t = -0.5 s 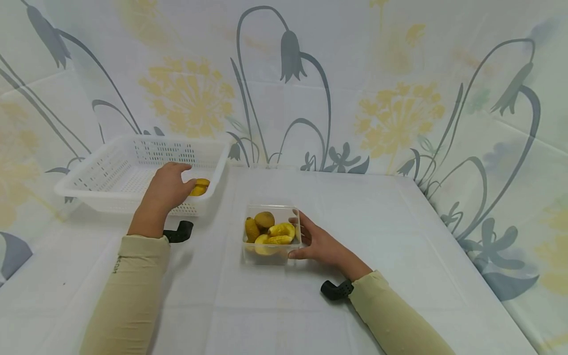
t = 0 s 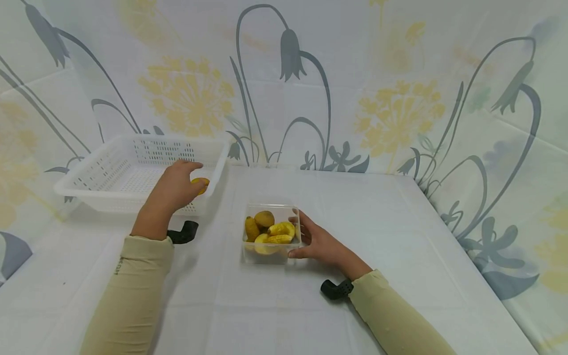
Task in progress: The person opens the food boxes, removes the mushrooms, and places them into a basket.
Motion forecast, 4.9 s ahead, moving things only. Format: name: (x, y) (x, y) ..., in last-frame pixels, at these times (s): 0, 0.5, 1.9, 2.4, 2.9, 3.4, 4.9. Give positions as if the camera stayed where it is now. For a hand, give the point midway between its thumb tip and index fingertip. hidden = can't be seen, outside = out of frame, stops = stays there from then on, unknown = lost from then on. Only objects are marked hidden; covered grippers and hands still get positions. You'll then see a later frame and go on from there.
left hand: (208, 174) (221, 181) (255, 204) (266, 212) (273, 219) (276, 222) (273, 226)

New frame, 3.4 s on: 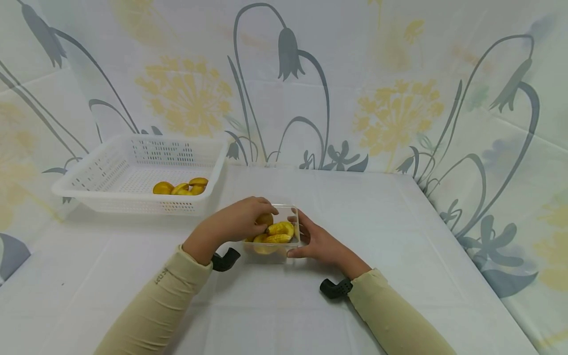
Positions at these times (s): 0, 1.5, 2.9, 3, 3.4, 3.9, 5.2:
yellow toy mushroom with brownish cap: (264, 219) (265, 222) (263, 205) (261, 204) (252, 200) (238, 188) (193, 170)
left hand: (274, 222) (272, 225) (269, 207) (268, 205) (261, 196) (244, 179) (196, 157)

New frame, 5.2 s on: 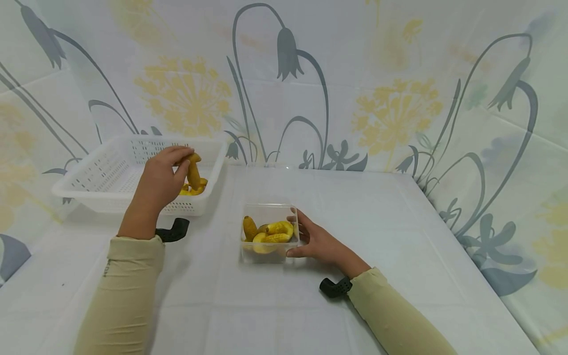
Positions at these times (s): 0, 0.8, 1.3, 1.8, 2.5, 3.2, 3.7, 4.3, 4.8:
yellow toy mushroom with brownish cap: (193, 170) (198, 179) (200, 183) stops
left hand: (195, 157) (203, 173) (207, 180) (206, 179) (220, 183) (235, 190) (252, 198) (269, 212) (280, 223)

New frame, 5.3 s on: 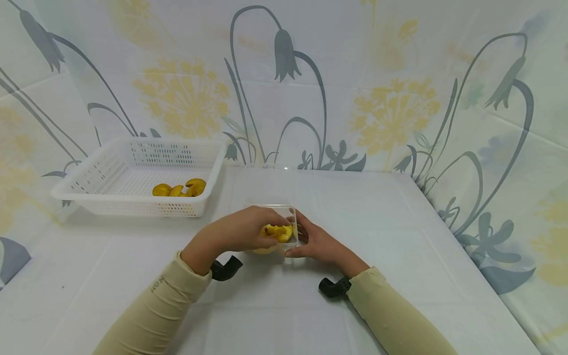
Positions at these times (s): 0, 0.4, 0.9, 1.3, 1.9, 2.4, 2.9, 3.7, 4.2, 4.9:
yellow toy mushroom with wide cap: (273, 241) (277, 237) (277, 237) (270, 236) (264, 229) (258, 222) (247, 203) (220, 185) (204, 178) (190, 175)
left hand: (287, 235) (288, 243) (287, 241) (284, 232) (279, 221) (272, 209) (256, 193) (226, 170) (211, 162) (195, 158)

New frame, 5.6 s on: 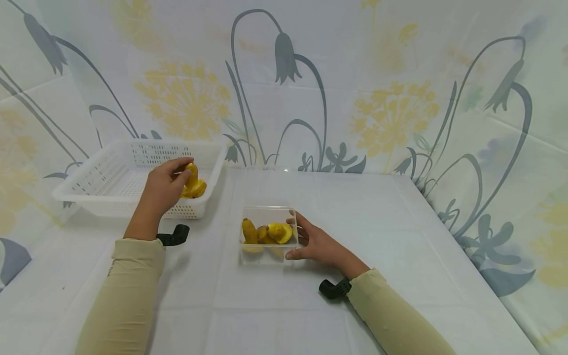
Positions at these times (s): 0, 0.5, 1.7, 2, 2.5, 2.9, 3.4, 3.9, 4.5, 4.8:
yellow toy mushroom with wide cap: (190, 179) (190, 182) hidden hidden hidden hidden (187, 195) stops
left hand: (195, 165) (195, 168) (210, 172) (216, 174) (232, 181) (246, 189) (260, 199) (269, 208) (279, 219) (282, 224)

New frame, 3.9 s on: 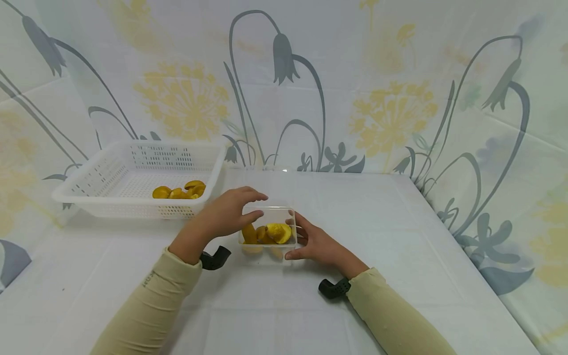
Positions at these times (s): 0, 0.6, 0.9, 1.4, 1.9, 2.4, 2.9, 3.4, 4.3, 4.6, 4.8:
bright yellow toy mushroom: (280, 233) (280, 233) (280, 233) (280, 232) (279, 232) (280, 233) (280, 232) (280, 228) (275, 217) (272, 214) (269, 211)
left hand: (268, 208) (278, 219) (281, 224) (284, 230) (283, 233) (281, 234) (280, 233) (280, 228) (272, 216) (269, 211) (266, 208)

